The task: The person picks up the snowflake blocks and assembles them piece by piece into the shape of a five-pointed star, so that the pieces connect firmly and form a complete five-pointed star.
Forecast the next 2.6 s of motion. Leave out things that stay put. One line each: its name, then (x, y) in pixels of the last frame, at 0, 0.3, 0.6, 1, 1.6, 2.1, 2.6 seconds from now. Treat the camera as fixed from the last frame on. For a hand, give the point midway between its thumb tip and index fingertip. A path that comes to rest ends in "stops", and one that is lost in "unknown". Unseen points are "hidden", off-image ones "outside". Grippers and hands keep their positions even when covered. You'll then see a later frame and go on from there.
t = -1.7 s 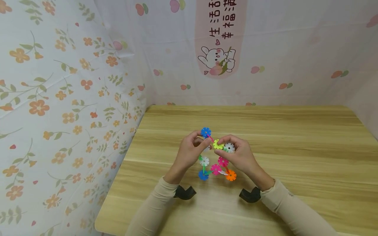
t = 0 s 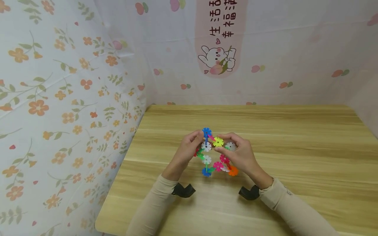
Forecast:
multicolored snowflake block star: (216, 155) (216, 155) (214, 152) (216, 152) (215, 148) stops
left hand: (208, 137) (215, 140) (213, 139) (214, 140) (212, 140) (214, 142) (216, 141)
right hand: (219, 144) (218, 146) (221, 143) (230, 138) (234, 142) (236, 141) (238, 142)

